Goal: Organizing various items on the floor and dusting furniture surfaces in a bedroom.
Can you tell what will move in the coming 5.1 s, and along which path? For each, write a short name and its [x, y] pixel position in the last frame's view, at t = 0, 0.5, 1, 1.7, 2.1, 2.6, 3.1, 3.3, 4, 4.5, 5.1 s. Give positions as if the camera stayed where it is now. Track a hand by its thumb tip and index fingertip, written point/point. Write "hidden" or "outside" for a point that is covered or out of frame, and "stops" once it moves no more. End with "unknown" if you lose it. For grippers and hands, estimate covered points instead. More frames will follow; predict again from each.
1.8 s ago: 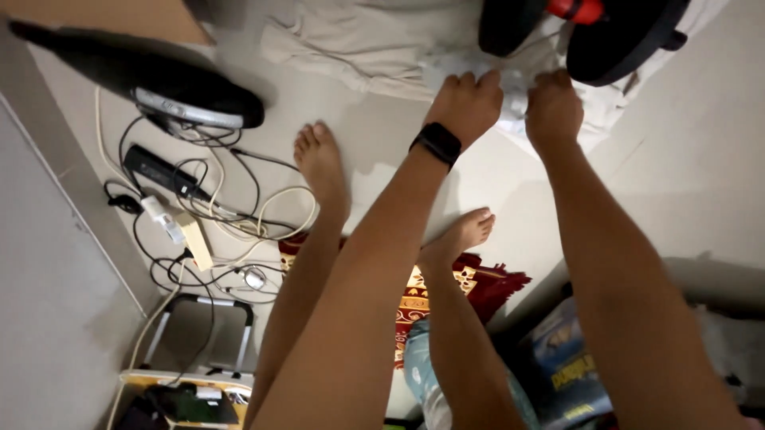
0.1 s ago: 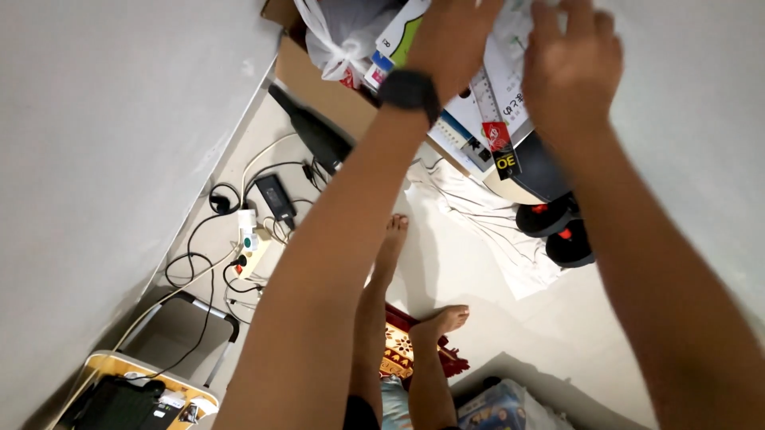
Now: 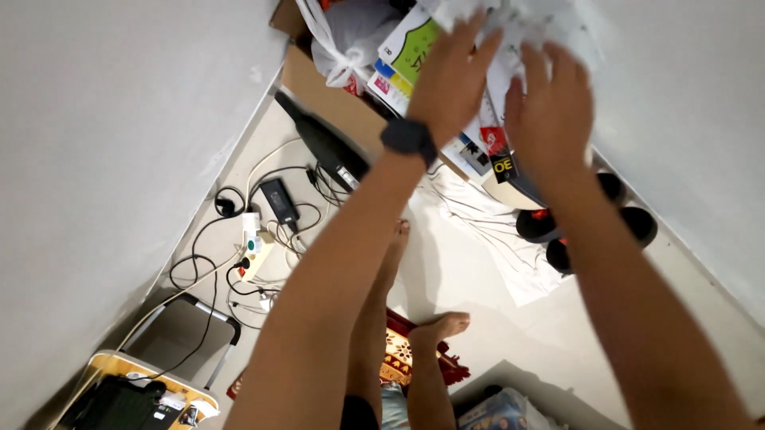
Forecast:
white cloth: [490, 233] [490, 233] [490, 233] [490, 233] [490, 233] [490, 233] [490, 233] [490, 233] [490, 233] [476, 239] [474, 232]
left hand: [473, 65]/[500, 27] [572, 322]/[537, 328] outside outside outside outside outside [491, 420]/[491, 395] [412, 206]/[422, 193] [386, 217]/[384, 216] [370, 247]/[369, 242]
right hand: [523, 82]/[527, 51] [564, 330]/[555, 328] outside outside outside outside outside outside [501, 296]/[511, 287] [502, 304]/[506, 294] [491, 317]/[492, 312]

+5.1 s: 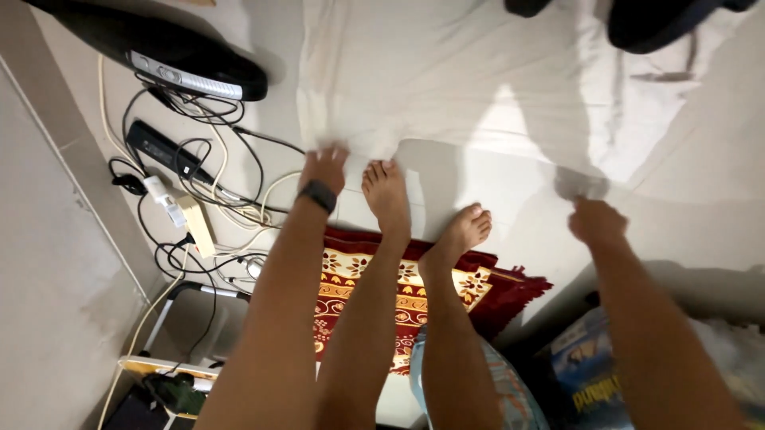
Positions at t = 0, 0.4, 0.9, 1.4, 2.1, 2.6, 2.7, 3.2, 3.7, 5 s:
left hand: [343, 176]/[343, 170] [420, 219]/[399, 185] outside unknown
right hand: [579, 209]/[582, 200] [568, 246]/[575, 229] outside outside outside outside/[743, 420] outside/[721, 413] outside outside outside

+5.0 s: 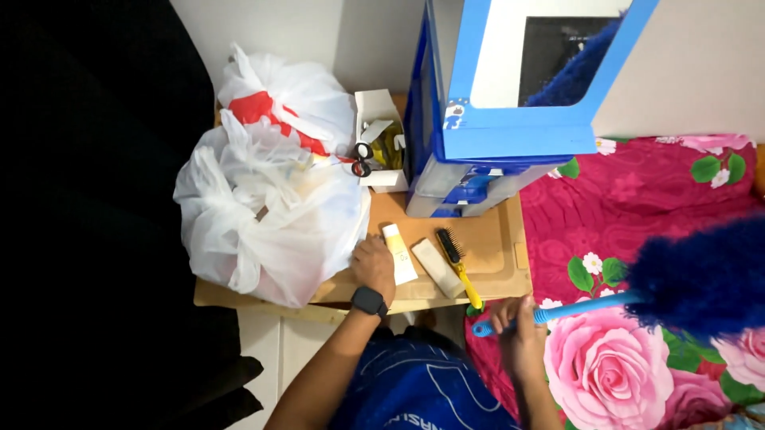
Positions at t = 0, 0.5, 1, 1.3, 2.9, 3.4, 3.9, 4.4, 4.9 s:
blue fluffy duster: [699, 281] [728, 91] [578, 0] [511, 173] hidden hidden [723, 177] [685, 126] [707, 115]
white and yellow tube: [399, 253] [399, 253] [399, 253] [399, 253] [399, 253] [399, 253] [399, 253] [419, 243] [410, 226]
left hand: [376, 239]/[372, 248] [375, 247]/[369, 249] [372, 248]/[368, 248] [377, 250]/[377, 237] [400, 125]/[410, 115] [411, 123]/[414, 116] [446, 172]/[448, 171] [425, 249]/[406, 231] [413, 138]/[413, 134]
right hand: [530, 298]/[515, 319] [696, 218]/[696, 241] outside [735, 144]/outside unknown

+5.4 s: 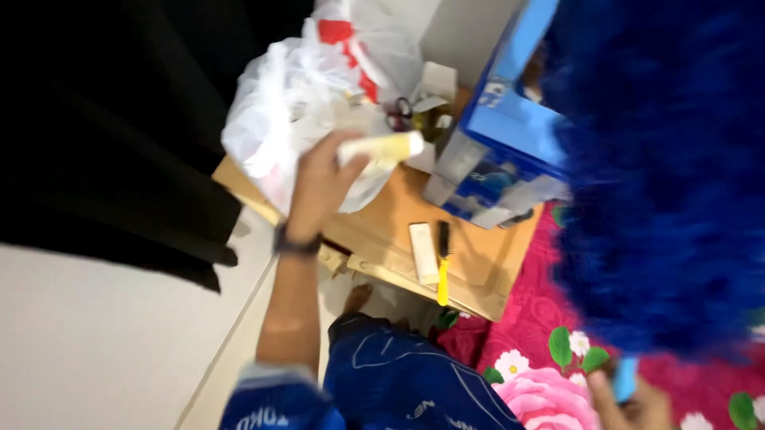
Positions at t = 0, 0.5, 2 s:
blue fluffy duster: [663, 203] [310, 292] [491, 230]
white and yellow tube: [382, 148] [236, 357] [349, 240]
left hand: [363, 159]/[360, 139] [231, 381]/[231, 369] [323, 224]/[319, 218]
right hand: [600, 379]/[600, 365] [431, 336]/[448, 327] [525, 406]/[524, 398]

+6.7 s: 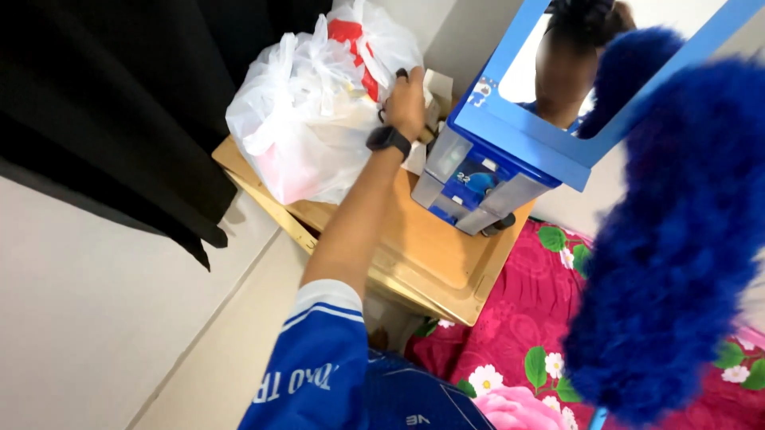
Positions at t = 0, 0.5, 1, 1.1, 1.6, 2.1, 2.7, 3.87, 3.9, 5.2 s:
blue fluffy duster: hidden hidden [459, 271] [432, 284] [438, 268] [422, 269] [435, 245] [416, 321] [437, 312] [477, 348]
yellow-handled hairbrush: [403, 76] [401, 76] [399, 71] [390, 97] stops
left hand: [415, 96]/[417, 70] [401, 95]/[407, 80] [413, 91]/[418, 81] [406, 105]/[410, 93] [241, 268]/[244, 259] [249, 319]/[256, 316] [262, 333]/[265, 312] [273, 354]/[278, 335] [273, 353]/[279, 334] [311, 335]/[319, 318]

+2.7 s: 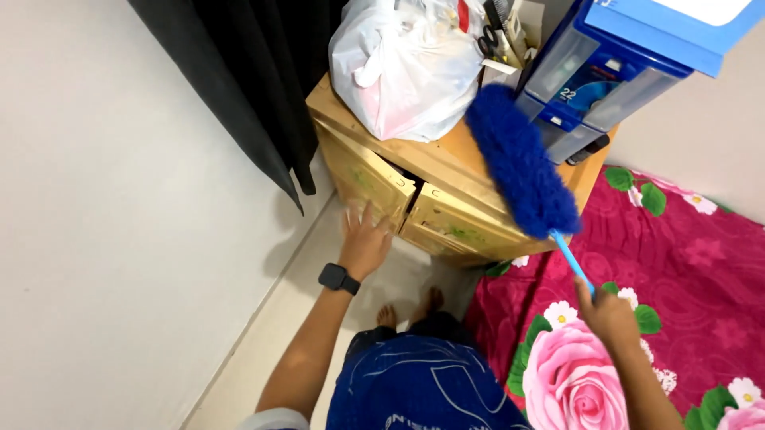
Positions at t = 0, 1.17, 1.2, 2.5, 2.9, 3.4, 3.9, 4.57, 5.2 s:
blue fluffy duster: [526, 165] [507, 237] [529, 228] [559, 268] [520, 297] [662, 244] [664, 197] [679, 187] [636, 176]
left hand: [388, 238]/[389, 221] [388, 265]/[388, 251] [388, 265]/[389, 251] [422, 246]/[425, 234] [487, 205]/[487, 200] [572, 192]/[580, 178] [614, 130]/[617, 108] [581, 157]/[582, 142] [613, 161]/[611, 147]
right hand: [580, 293]/[594, 311] [564, 360]/[573, 368] [566, 362]/[573, 370] [606, 404]/[611, 414] [618, 412]/[622, 411] [662, 379]/[656, 387] [660, 333]/[645, 343] [670, 319]/[651, 329] [721, 277]/[723, 292]

